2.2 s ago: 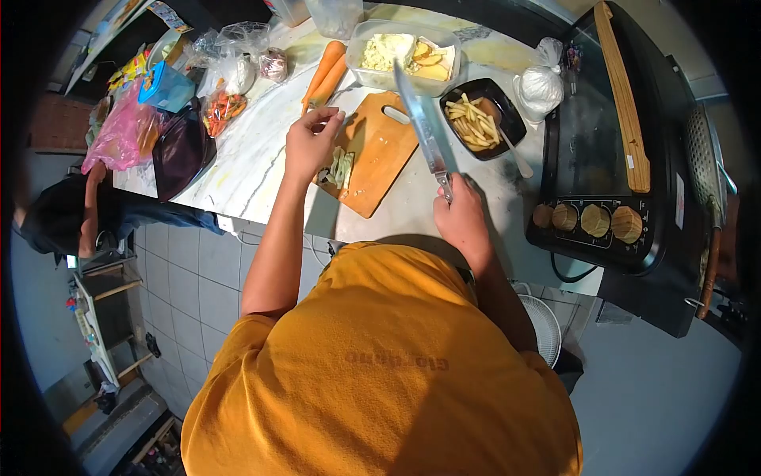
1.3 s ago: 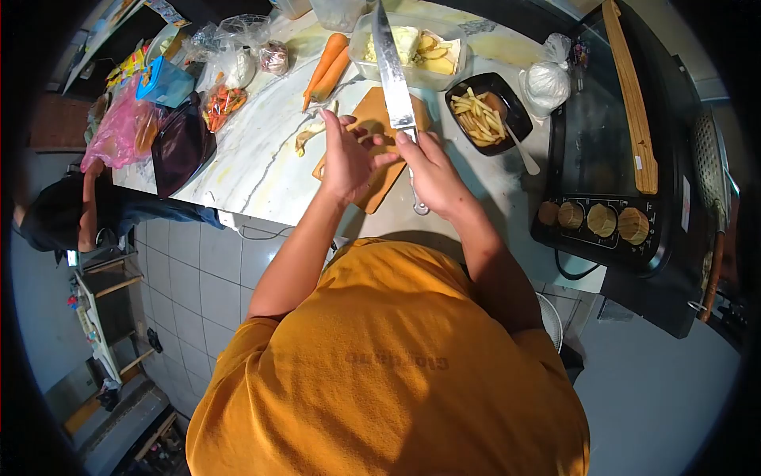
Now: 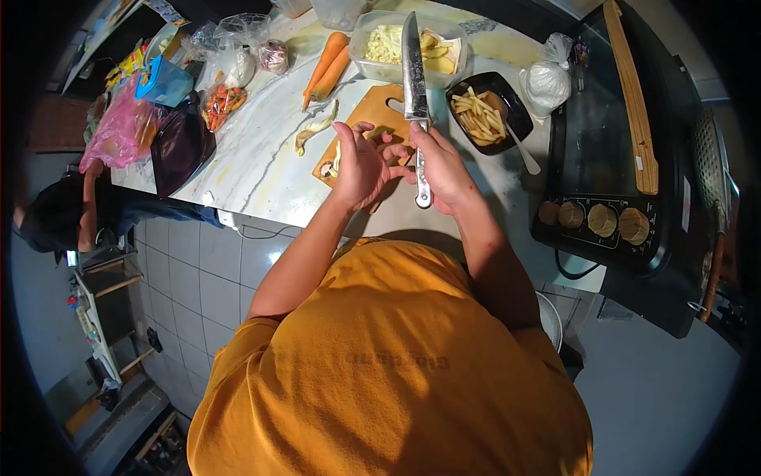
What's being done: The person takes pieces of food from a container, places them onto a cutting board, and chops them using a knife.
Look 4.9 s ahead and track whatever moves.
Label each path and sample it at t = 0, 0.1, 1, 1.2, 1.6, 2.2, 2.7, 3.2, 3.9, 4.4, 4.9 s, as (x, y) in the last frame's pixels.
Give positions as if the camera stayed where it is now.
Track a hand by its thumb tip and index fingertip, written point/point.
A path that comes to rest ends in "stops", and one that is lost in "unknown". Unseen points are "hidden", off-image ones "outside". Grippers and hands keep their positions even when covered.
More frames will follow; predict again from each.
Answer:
large kitchen knife: (416, 109) (419, 109) (417, 109) (419, 110) (412, 110) (417, 112) (430, 119) (425, 120) (416, 127) (425, 138) (425, 138)
bunch of pale vegetable strips: (337, 158) (337, 158) (337, 158) (337, 158) (337, 158) (337, 158) (345, 160) (352, 160) (365, 149) (370, 155) (385, 167)
left hand: (331, 122)/(374, 125) (334, 121)/(376, 126) (341, 118)/(385, 126) (340, 119)/(384, 127) (333, 121)/(378, 127) (337, 134)/(332, 135) (357, 164)/(344, 153) (358, 164)/(349, 155) (374, 151)/(361, 141) (361, 140)/(347, 140) (360, 148)/(349, 149)
right hand: (413, 121)/(399, 136) (416, 120)/(402, 134) (414, 122)/(400, 133) (416, 121)/(401, 133) (407, 122)/(391, 134) (413, 126)/(405, 141) (427, 144)/(433, 160) (433, 163)/(446, 171) (435, 168)/(447, 158) (645, 380)/(606, 368) outside

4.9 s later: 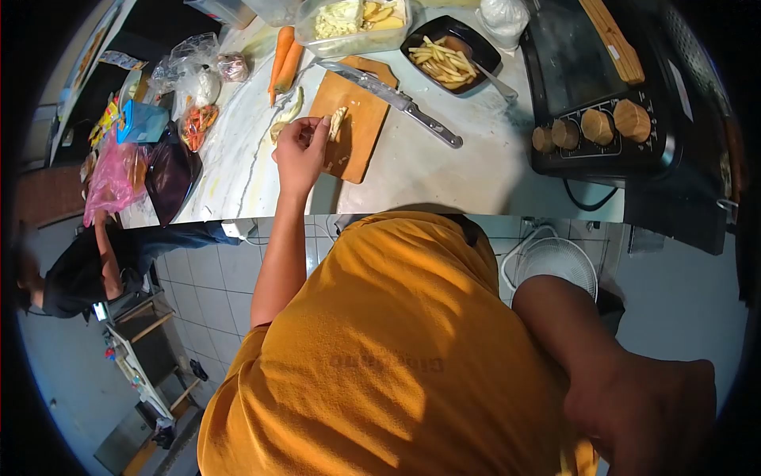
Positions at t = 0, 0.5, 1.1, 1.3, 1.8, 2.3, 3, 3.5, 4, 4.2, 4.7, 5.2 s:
large kitchen knife: (395, 99) (395, 99) (395, 99) (395, 99) (388, 95) (386, 103) (387, 104) (375, 103) (371, 103) (370, 104) (370, 101) (377, 105)
bunch of pale vegetable strips: (337, 123) (336, 126) (335, 124) (331, 123) (328, 111) (322, 97) (339, 91) (336, 93) (333, 92) (330, 91) stops
left hand: (328, 122)/(320, 127) (331, 129)/(323, 133) (332, 128)/(324, 132) (336, 133)/(323, 130) (344, 120)/(331, 115) (334, 114)/(325, 113) (351, 106)/(339, 101) stops
right hand: outside/(633, 470) outside (653, 215)/(618, 259) (458, 122)/(460, 133) (413, 127)/(425, 113) (406, 122)/(415, 122) (410, 130)/(416, 135) (405, 130)/(413, 136) (403, 132)/(413, 138) (401, 131)/(413, 137) (397, 128)/(413, 131) (404, 134)/(418, 138)

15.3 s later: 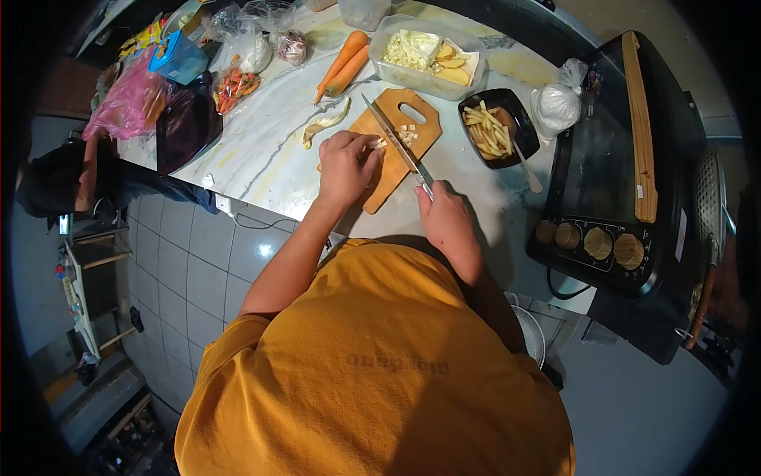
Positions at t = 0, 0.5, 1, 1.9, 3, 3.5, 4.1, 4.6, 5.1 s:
large kitchen knife: (402, 150) (395, 155) (393, 151) (398, 152) (394, 151) (424, 143) (419, 155) (431, 151) (437, 152)
handful of diced pale vegetable: (407, 134) (407, 134) (407, 134) (407, 134) (407, 134) (407, 134) (393, 142) (396, 140) (383, 134)
left hand: (379, 153)/(373, 142) (374, 152)/(373, 146) (374, 151)/(373, 146) (375, 153)/(372, 143) (372, 151)/(372, 147) (376, 148)/(375, 143) (388, 150)/(381, 129) (409, 147)/(399, 133) (392, 132)/(389, 132)
right hand: (418, 189)/(432, 197) (413, 193)/(428, 200) (410, 190)/(425, 195) (416, 192)/(430, 199) (412, 190)/(427, 196) (435, 183)/(449, 189) (431, 193)/(444, 199) (443, 189)/(453, 197) (448, 190)/(457, 199)

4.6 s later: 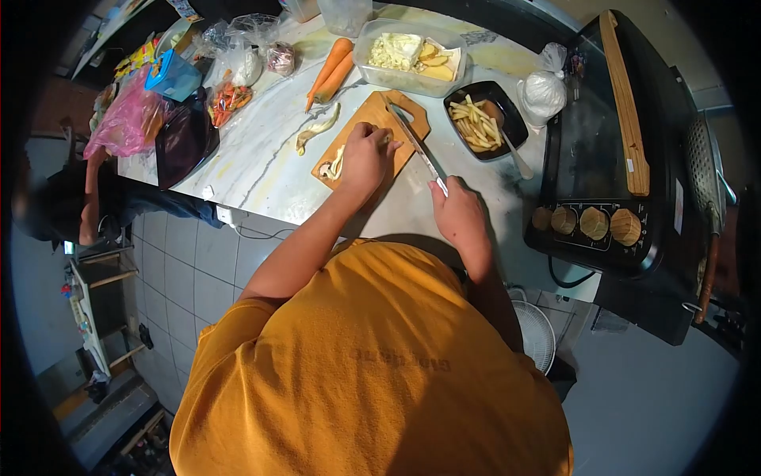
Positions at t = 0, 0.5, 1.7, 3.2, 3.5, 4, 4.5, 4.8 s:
large kitchen knife: (420, 148) (426, 148) (437, 144) (422, 151) (411, 161) (413, 154) (417, 153) (422, 153)
handful of diced pale vegetable: (385, 139) (371, 135) (380, 42) hidden hidden hidden hidden hidden
left hand: (398, 145)/(387, 133) (381, 132)/(378, 133) (383, 44)/(379, 38) (383, 159)/(376, 133) (386, 161)/(374, 134) (391, 161)/(373, 140) (381, 148)/(377, 145) (373, 145)/(366, 144)
right hand: (433, 183)/(445, 191) (438, 184)/(450, 193) (449, 183)/(459, 193) (437, 188)/(448, 197) (423, 195)/(436, 202) (429, 191)/(439, 200) (433, 191)/(443, 200) (437, 191)/(447, 201)

